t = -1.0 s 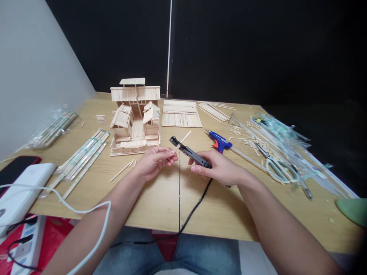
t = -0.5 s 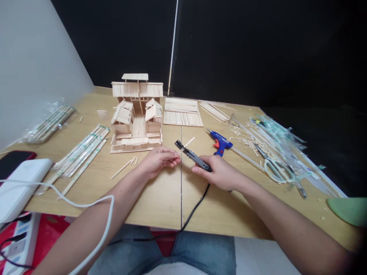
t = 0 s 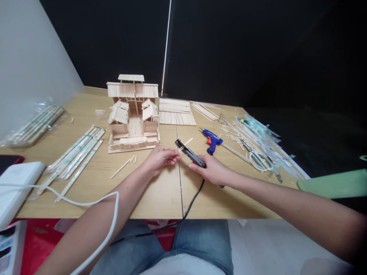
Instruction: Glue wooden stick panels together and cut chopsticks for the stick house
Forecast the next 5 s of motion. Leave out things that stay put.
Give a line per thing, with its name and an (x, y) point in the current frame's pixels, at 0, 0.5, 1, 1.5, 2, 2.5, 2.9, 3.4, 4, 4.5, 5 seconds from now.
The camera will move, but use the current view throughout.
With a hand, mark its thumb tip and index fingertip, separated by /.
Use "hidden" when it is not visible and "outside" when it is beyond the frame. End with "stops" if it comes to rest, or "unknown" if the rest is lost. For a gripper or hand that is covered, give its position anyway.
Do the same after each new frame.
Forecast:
black hand cutter: (194, 157) (197, 165) (202, 147) (192, 142) (188, 128) (184, 130) (193, 133) (202, 127) (199, 132) (198, 132) (201, 132)
thin wooden chopstick length: (185, 146) (186, 152) (194, 149) hidden hidden hidden (180, 151) (186, 144) (184, 142) (185, 143) (187, 142)
short wooden stick piece: hidden hidden (181, 151) (176, 142) (176, 141) (173, 140) (176, 140) (181, 145) (179, 143) (179, 146) (169, 149)
left hand: (181, 154)/(181, 156) (183, 160)/(181, 163) (182, 154)/(180, 158) (179, 145)/(176, 149) (179, 144)/(175, 149) (176, 142)/(174, 147) (179, 143)/(176, 147) (184, 148)/(180, 152) (182, 146)/(179, 150) (184, 148)/(180, 152) (172, 150)/(168, 154)
right hand: (189, 166)/(194, 168) (189, 175)/(200, 177) (196, 158)/(204, 159) (198, 150)/(196, 145) (191, 141)/(189, 135) (186, 146)/(185, 141) (186, 150)/(187, 142) (188, 143)/(192, 138) (182, 143)/(189, 139) (183, 144)/(188, 139) (186, 142)/(192, 137)

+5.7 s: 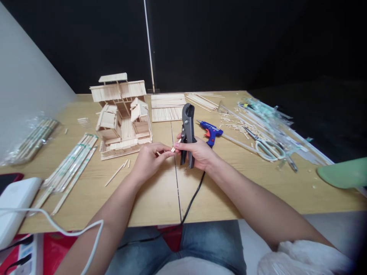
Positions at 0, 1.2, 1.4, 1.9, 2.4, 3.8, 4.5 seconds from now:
black hand cutter: (188, 132) (185, 149) (184, 153) (188, 158) (191, 162) (177, 122) (184, 127)
thin wooden chopstick length: (177, 145) (165, 137) (165, 145) (171, 147) (174, 152) hidden hidden
left hand: (175, 153)/(176, 153) (160, 144)/(161, 149) (163, 146)/(163, 150) (167, 152)/(166, 156) (171, 156)/(170, 158) (162, 140)/(162, 145) (159, 141)/(160, 145)
right hand: (174, 146)/(179, 139) (173, 152)/(180, 157) (172, 156)/(182, 163) (176, 164)/(193, 170) (182, 170)/(196, 174) (165, 134)/(172, 129) (189, 142)/(189, 137)

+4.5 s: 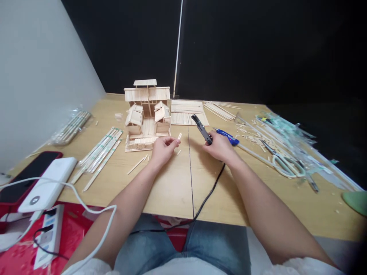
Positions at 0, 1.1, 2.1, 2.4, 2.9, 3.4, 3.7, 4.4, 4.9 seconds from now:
black hand cutter: (203, 131) (224, 121) (215, 132) (214, 134) (210, 133) (212, 134) (216, 133) (207, 138) (207, 139)
thin wooden chopstick length: (135, 166) (135, 166) (135, 166) (135, 166) (135, 166) (135, 166) (138, 164) (192, 152) (194, 152)
short wooden stick piece: (148, 158) (151, 157) (195, 144) (193, 146) (188, 149) hidden hidden hidden hidden
left hand: (180, 141)/(179, 144) (152, 158)/(148, 162) (197, 147)/(192, 151) (195, 149)/(191, 153) (188, 152)/(186, 155) (176, 157)/(172, 160) (137, 165)/(134, 166) (182, 158)/(180, 161) (158, 155)/(156, 159)
right hand: (206, 146)/(206, 142) (222, 134)/(226, 126) (198, 145)/(204, 142) (196, 145)/(204, 143) (194, 146)/(202, 143) (197, 144)/(204, 142) (200, 143)/(207, 139) (191, 155)/(196, 149) (192, 154)/(197, 147)

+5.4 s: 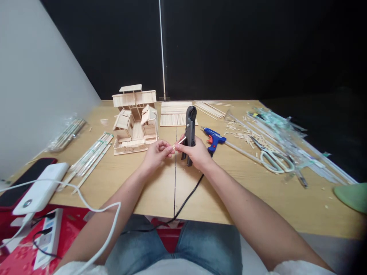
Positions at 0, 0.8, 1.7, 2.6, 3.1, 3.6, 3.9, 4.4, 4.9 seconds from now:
black hand cutter: (190, 132) (189, 134) (176, 149) (186, 164) (190, 170) (192, 134) (183, 132) (172, 143) (171, 152)
thin wooden chopstick length: (179, 142) (175, 146) (159, 136) (177, 150) (179, 157) hidden hidden hidden hidden
left hand: (176, 147)/(170, 149) (174, 153)/(174, 154) (153, 142)/(155, 145) (170, 156)/(168, 158) (172, 159)/(171, 162) (164, 151)/(164, 154) (162, 153)/(161, 157) (170, 153)/(174, 154) (173, 155)/(174, 157)
right hand: (174, 145)/(181, 140) (174, 146)/(181, 141) (165, 153)/(171, 159) (174, 170)/(189, 176) (182, 176)/(191, 180) (190, 149)/(193, 148) (188, 147)/(188, 142) (177, 157)/(176, 152) (182, 159)/(177, 152)

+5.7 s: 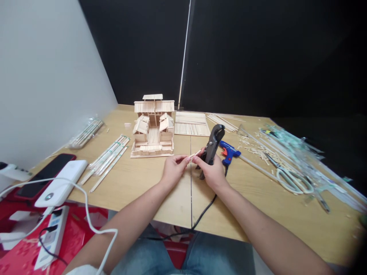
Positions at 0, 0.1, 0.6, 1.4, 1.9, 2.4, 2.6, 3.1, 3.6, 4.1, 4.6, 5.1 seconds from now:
black hand cutter: (212, 148) (214, 148) (215, 147) (214, 149) (217, 147) (215, 147) (212, 147) (205, 164) (202, 172) (207, 179) (205, 142) (198, 146)
thin wooden chopstick length: (194, 154) (195, 155) (197, 154) (198, 158) (199, 158) (199, 158) (196, 154) (187, 152) (186, 159) (191, 164) hidden hidden
left hand: (192, 157)/(192, 159) (193, 158)/(193, 159) (194, 160)/(194, 161) (196, 162)/(196, 163) (196, 163)/(196, 163) (196, 163)/(195, 163) (192, 160)/(190, 161) (183, 156)/(184, 158) (185, 161)/(184, 163) (187, 166)/(187, 169) (178, 156)/(178, 158) (175, 161)/(174, 164)
right hand: (194, 156)/(200, 154) (195, 156)/(201, 154) (197, 156)/(204, 154) (198, 156)/(204, 153) (198, 156)/(206, 152) (197, 157)/(205, 152) (198, 155)/(203, 152) (195, 166)/(201, 175) (189, 176)/(205, 184) (195, 182)/(210, 189) (205, 157)/(208, 155) (204, 158)/(203, 155)

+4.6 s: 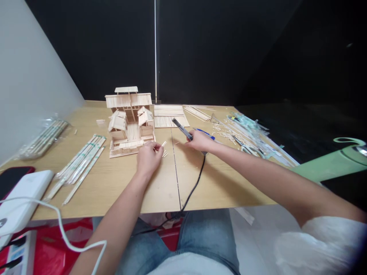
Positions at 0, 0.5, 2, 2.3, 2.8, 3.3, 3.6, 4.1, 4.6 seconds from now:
black hand cutter: (185, 132) (178, 137) (186, 137) (185, 138) (185, 138) (186, 138) (185, 139) (186, 137) (202, 129)
left hand: (161, 148)/(161, 151) (158, 154)/(158, 157) (164, 152)/(162, 155) (165, 153)/(163, 155) (161, 151)/(160, 153) (156, 151)/(153, 155) (155, 153)/(154, 156) (172, 157)/(168, 152) (173, 156)/(171, 151)
right hand: (185, 146)/(188, 143) (185, 147)/(184, 144) (190, 152)/(189, 150) (189, 152)/(188, 150) (189, 152)/(188, 150) (190, 152)/(189, 150) (189, 153)/(188, 151) (191, 152)/(189, 149) (199, 142)/(199, 139)

